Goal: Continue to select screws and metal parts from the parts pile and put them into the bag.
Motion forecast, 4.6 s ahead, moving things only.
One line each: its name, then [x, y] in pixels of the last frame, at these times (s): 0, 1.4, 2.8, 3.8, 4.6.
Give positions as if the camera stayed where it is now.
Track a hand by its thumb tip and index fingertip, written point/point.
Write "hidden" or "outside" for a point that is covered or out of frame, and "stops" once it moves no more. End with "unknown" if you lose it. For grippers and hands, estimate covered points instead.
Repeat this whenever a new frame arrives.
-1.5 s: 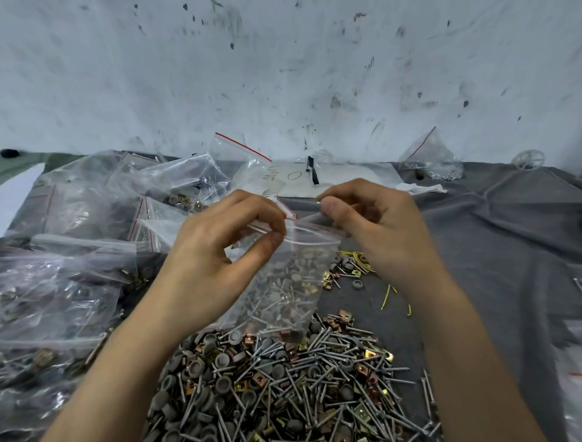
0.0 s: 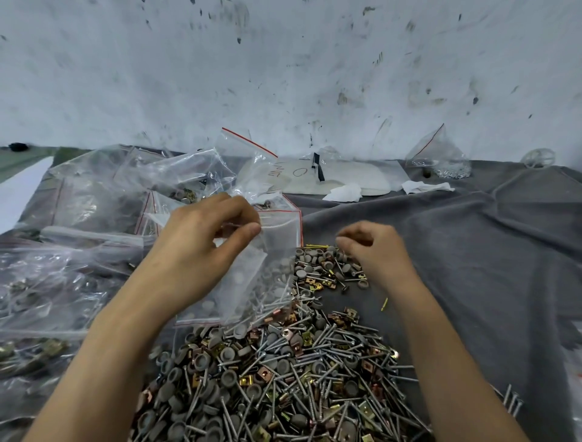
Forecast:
clear zip bag with screws and grey caps: [255, 264] [279, 269] [284, 271] [286, 270] [292, 274]
left hand: [258, 224]/[256, 230] [282, 227]/[282, 235] [285, 229]/[286, 238] [287, 233]/[288, 240] [293, 237]/[294, 244]
right hand: [335, 240]/[334, 238] [329, 241]/[330, 232] [371, 280]/[367, 274] [340, 265]/[335, 256] [323, 211]/[328, 200]

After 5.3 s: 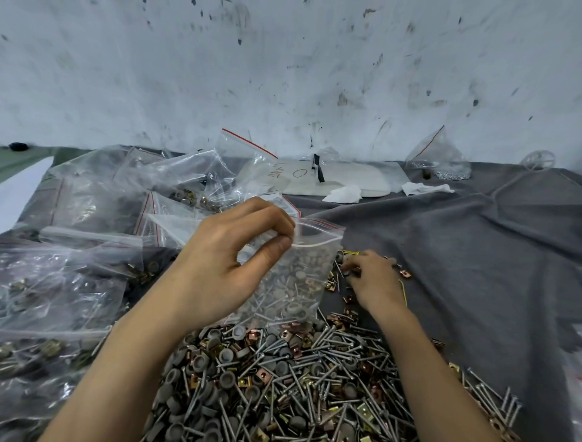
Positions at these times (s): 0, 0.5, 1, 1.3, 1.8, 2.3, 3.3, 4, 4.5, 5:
clear zip bag with screws and grey caps: [286, 275] [289, 276] [271, 270] [272, 270] [273, 271] [276, 271] stops
left hand: [290, 234]/[291, 242] [291, 237]/[292, 245] [277, 227]/[277, 234] [275, 226]/[276, 233] [277, 227]/[278, 233] [281, 229]/[283, 236] [280, 228]/[282, 235] [281, 230]/[282, 239] [276, 228]/[279, 235] [282, 231]/[282, 240]
right hand: [351, 273]/[340, 266] [317, 211]/[333, 205] [305, 277]/[305, 291] [309, 280]/[316, 295] [324, 206]/[309, 206] [340, 199]/[322, 229] [310, 256]/[311, 276] [344, 202]/[320, 233] [345, 229]/[343, 253] [341, 257]/[342, 251]

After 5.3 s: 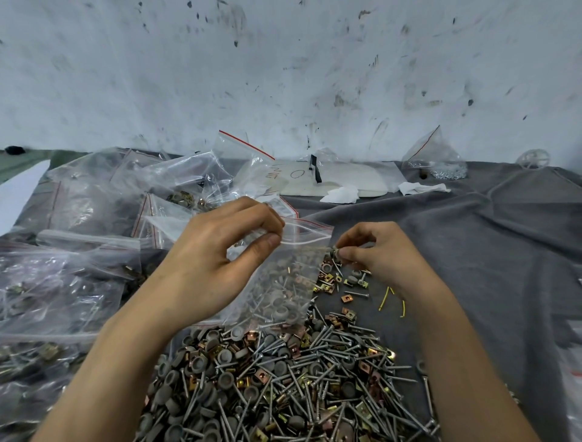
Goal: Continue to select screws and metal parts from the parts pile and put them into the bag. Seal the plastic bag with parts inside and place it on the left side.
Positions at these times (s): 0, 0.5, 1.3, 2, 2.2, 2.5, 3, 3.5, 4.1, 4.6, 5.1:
clear zip bag with screws and grey caps: [275, 276] [287, 279] [293, 288] [295, 293] [287, 290] [289, 293] [288, 295] [294, 306] [300, 306] [293, 301] [282, 273]
left hand: [279, 231]/[280, 240] [289, 233]/[289, 240] [291, 251]/[309, 198] [294, 245]/[292, 248] [289, 241]/[287, 249] [295, 245]/[291, 254] [299, 244]/[291, 256] [307, 250]/[299, 264] [301, 244]/[289, 265] [302, 244]/[289, 267] [264, 210]/[265, 246]
right hand: [338, 254]/[337, 247] [299, 220]/[298, 228] [298, 265]/[298, 259] [292, 253]/[293, 251] [290, 256]/[296, 257] [290, 262]/[297, 265] [305, 263]/[320, 263] [308, 261]/[344, 264] [322, 247]/[358, 261] [310, 251]/[334, 267] [325, 221]/[335, 246]

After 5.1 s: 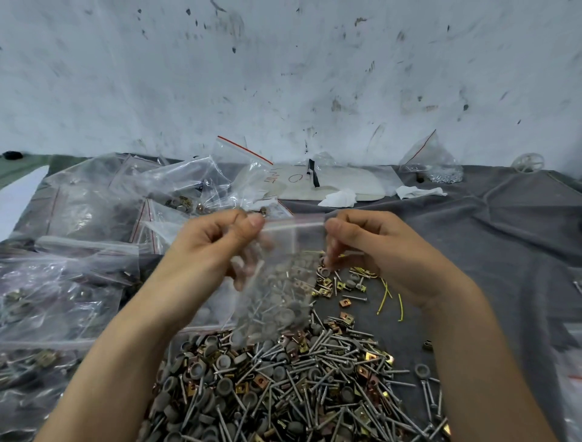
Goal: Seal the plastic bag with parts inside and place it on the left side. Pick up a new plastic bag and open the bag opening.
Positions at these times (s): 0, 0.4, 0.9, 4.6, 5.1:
clear zip bag with screws and grey caps: [280, 278] [224, 231] [243, 212] hidden hidden
clear zip bag with red strip: hidden hidden hidden [407, 202] [363, 238]
flat empty clear zip bag: hidden hidden hidden [406, 244] [371, 262]
left hand: [263, 216]/[264, 252] [187, 186]/[198, 203] [182, 176]/[231, 190] [320, 282]/[298, 190] unknown
right hand: [322, 226]/[332, 251] [328, 231]/[324, 240] [281, 258]/[268, 259] [490, 149]/[472, 201] [395, 184]/[417, 240]

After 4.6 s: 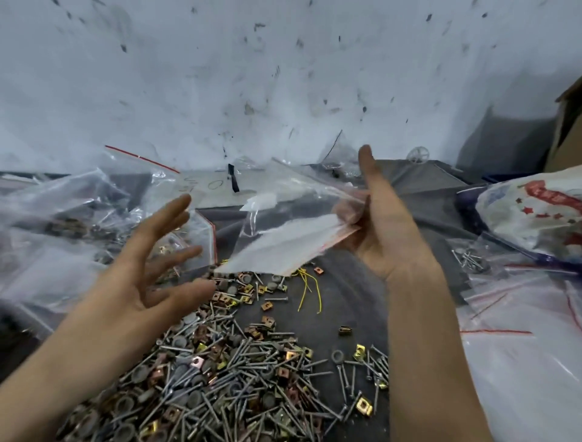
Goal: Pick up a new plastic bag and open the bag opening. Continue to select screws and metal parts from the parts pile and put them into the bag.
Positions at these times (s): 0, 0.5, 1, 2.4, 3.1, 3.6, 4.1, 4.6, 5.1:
clear zip bag with red strip: [296, 202] [255, 243] [202, 295] [225, 341] [216, 296] [200, 283] [184, 280] [192, 275] [199, 275]
flat empty clear zip bag: [286, 244] [250, 269] [352, 306] stops
right hand: [356, 148]/[348, 196] [283, 186]/[307, 237] [397, 229]/[394, 251] [229, 240]/[228, 239] [252, 238]/[244, 235] [231, 206]/[211, 201] [233, 323]/[235, 319] [243, 259]/[239, 257] [212, 212]/[207, 202]

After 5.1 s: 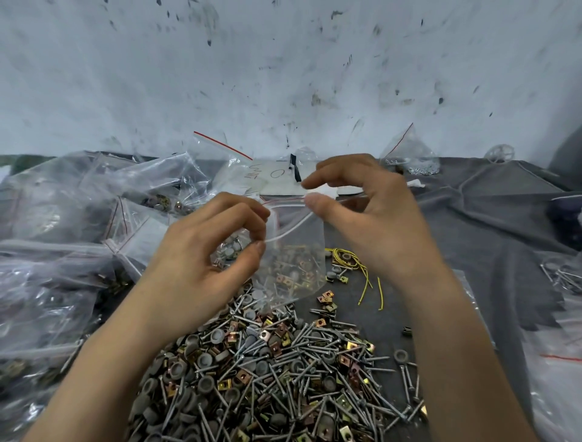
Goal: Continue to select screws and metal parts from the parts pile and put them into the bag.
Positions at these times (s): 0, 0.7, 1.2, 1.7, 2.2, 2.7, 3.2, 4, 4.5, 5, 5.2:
clear zip bag with red strip: [289, 253] [280, 251] [279, 253] [284, 252] [284, 254] [279, 253] [273, 249] [284, 276] [266, 260] [265, 257] [270, 257]
left hand: [264, 240]/[263, 245] [253, 234]/[253, 238] [254, 235]/[252, 237] [259, 237]/[261, 240] [260, 234]/[262, 238] [256, 232]/[257, 237] [249, 229]/[251, 233] [281, 253]/[282, 257] [251, 232]/[252, 238] stops
right hand: [302, 196]/[300, 186] [335, 323]/[333, 313] [318, 322]/[317, 313] [338, 199]/[337, 192] [309, 197]/[306, 192] [335, 233]/[321, 234] [312, 280]/[314, 280] [304, 237]/[301, 238] [332, 231]/[321, 234] [316, 292]/[311, 280] [304, 267]/[304, 263]

